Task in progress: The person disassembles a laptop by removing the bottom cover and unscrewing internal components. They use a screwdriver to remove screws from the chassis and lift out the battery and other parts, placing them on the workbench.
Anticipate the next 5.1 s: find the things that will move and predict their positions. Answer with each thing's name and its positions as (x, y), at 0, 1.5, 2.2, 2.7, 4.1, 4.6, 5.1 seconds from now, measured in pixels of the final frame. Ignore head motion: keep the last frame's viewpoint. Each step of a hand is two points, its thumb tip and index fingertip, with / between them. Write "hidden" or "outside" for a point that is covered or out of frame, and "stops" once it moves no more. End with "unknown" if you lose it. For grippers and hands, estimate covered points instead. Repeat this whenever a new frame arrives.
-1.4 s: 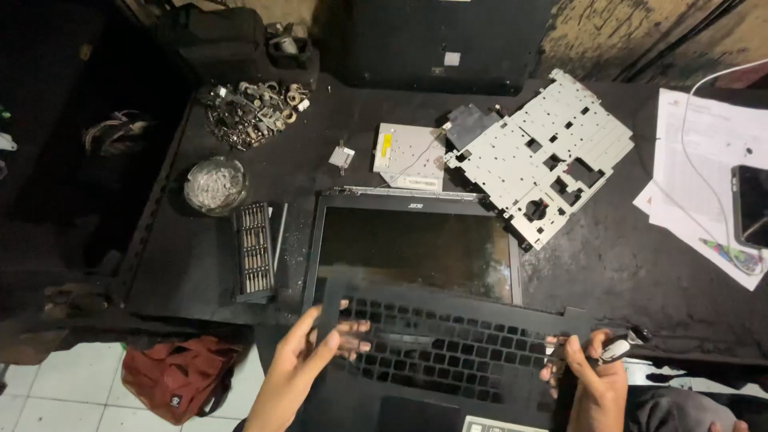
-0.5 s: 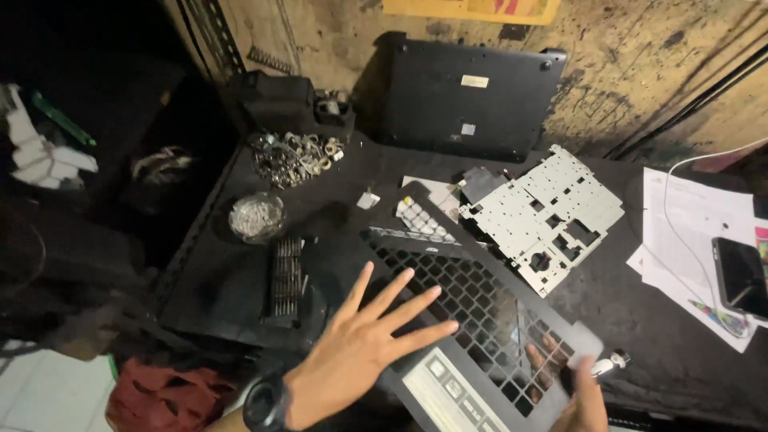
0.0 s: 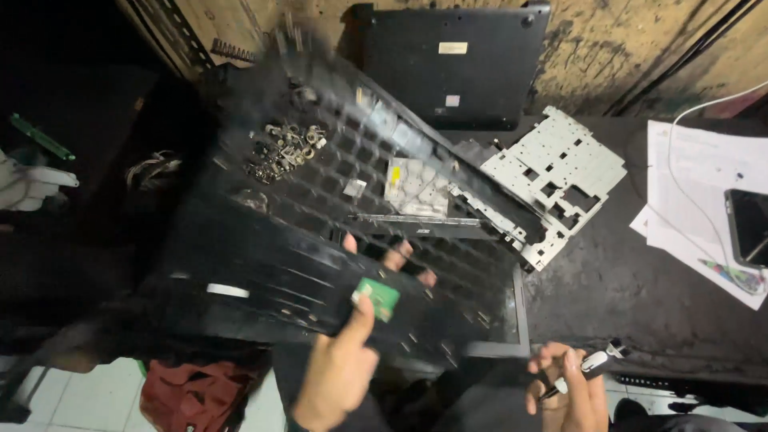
black laptop keyboard frame (palm rest): (342, 228) (427, 335) (424, 331) (422, 324) (425, 311) stops
black and silver screwdriver: (588, 364) (565, 379) (559, 426) outside (512, 427) stops
left hand: (370, 303)/(353, 243) (445, 406)/(448, 396) (443, 400)/outside (444, 390)/(464, 411) (427, 368)/(417, 398) (443, 374)/(451, 410) (447, 372)/(457, 403)
right hand: (572, 356)/(551, 356) (527, 376)/(550, 383) (532, 423)/outside (499, 428)/outside (490, 418)/outside stops

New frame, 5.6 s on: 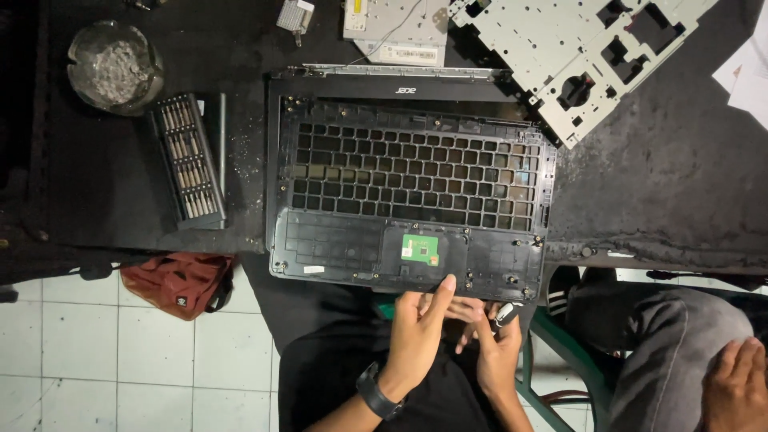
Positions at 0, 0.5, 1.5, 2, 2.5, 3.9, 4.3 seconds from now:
left hand: (455, 280)/(481, 311) (454, 279)/(480, 315) (452, 284)/(472, 325) (425, 274)/(445, 312) (416, 270)/(448, 313) (433, 274)/(456, 308) (442, 278)/(463, 314)

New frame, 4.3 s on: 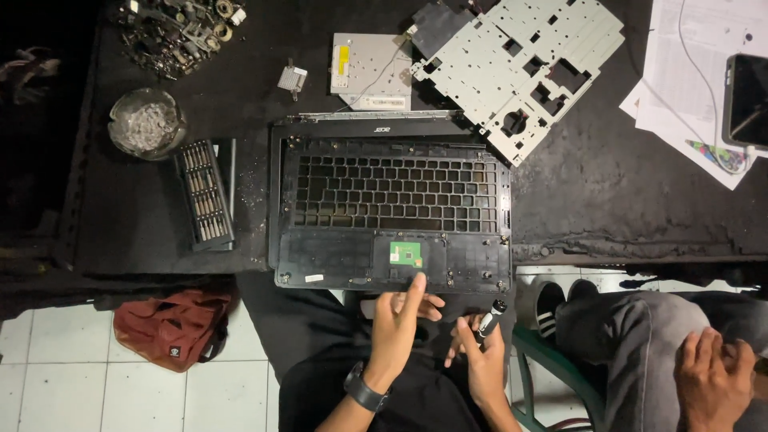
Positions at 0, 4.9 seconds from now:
perforated silver metal plate: (521, 67) outside
black and silver screwdriver: (487, 323) (562, 29)
right hand: (460, 322)/(472, 333) (595, 70)/(591, 48)

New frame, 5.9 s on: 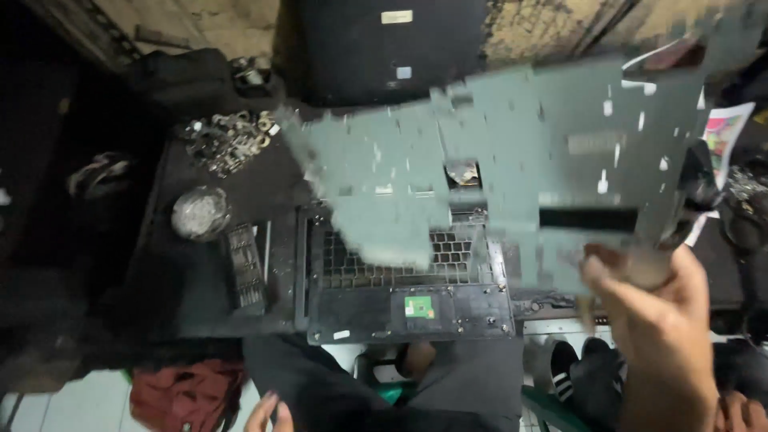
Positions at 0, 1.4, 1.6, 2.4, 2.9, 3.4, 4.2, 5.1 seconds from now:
perforated silver metal plate: (504, 168) (409, 275) (410, 272) (399, 271) (400, 269) (397, 269) (402, 270) (405, 269)
black and silver screwdriver: hidden (522, 303) (525, 297) (518, 293) (497, 221) (501, 209) (494, 205) (477, 230)
left hand: (278, 406)/(273, 389) (326, 301)/(311, 279) (330, 300)/(317, 281) (310, 295)/(300, 273) (335, 255)/(311, 222) (335, 257)/(315, 225) (340, 258)/(322, 224) (345, 266)/(318, 228)
right hand: (586, 264)/(605, 257) (500, 305)/(503, 296) (504, 303)/(508, 294) (513, 300)/(511, 284) (493, 232)/(493, 205) (496, 218)/(491, 209) (496, 219)/(493, 208) (483, 245)/(476, 223)

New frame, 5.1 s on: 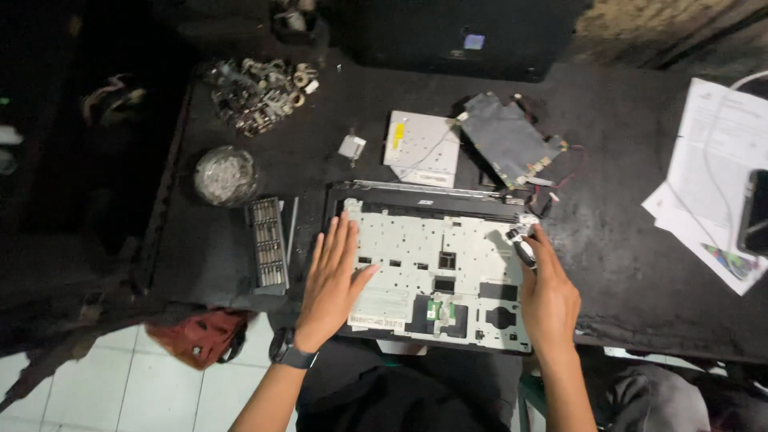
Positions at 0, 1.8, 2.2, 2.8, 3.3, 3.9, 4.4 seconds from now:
black and silver screwdriver: (523, 250) (581, 226) (580, 225) (568, 212) (560, 212) (583, 210) (570, 205)
left hand: (378, 266)/(355, 221) (314, 355)/(295, 353) stops
right hand: (526, 267)/(524, 242) (559, 221)/(561, 225) (557, 222)/(560, 222) (549, 224)/(592, 209) (550, 224)/(587, 204) (562, 220)/(614, 205) (548, 220)/(599, 200)

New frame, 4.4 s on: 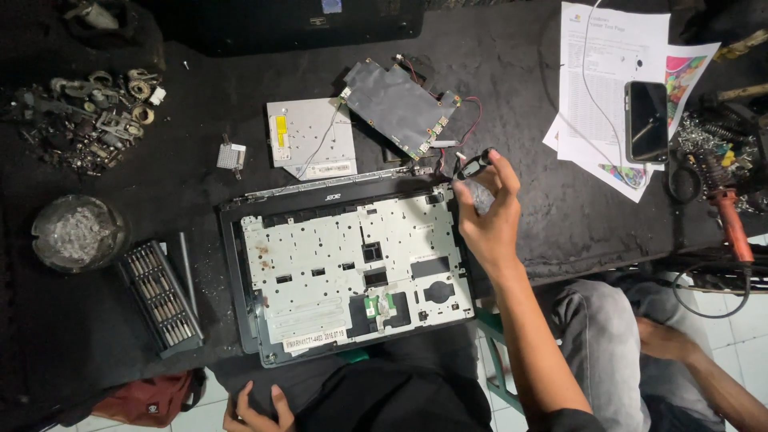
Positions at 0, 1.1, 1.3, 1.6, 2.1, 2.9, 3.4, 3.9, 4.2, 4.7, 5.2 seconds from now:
black and silver screwdriver: (472, 167) (250, 187) (252, 188) (242, 207) (247, 194) (238, 213) (452, 188) (487, 208) (477, 208) (479, 200) (479, 200)
left hand: (274, 386)/(252, 389) (276, 391)/(253, 385) (276, 391)/(254, 385) (276, 391)/(254, 386) (276, 392)/(253, 386) (276, 390)/(255, 385) (272, 384)/(250, 387) (276, 373)/(257, 372) (287, 378)/(267, 374) (301, 298)/(280, 252) (307, 292)/(269, 239)
right hand: (456, 185)/(495, 157) (238, 210)/(262, 156) (244, 211)/(262, 159) (241, 222)/(244, 175) (245, 213)/(253, 171) (235, 225)/(222, 191) (432, 215)/(484, 181) (482, 220)/(499, 193) (462, 228)/(473, 207) (427, 235)/(434, 208) (417, 230)/(426, 203)

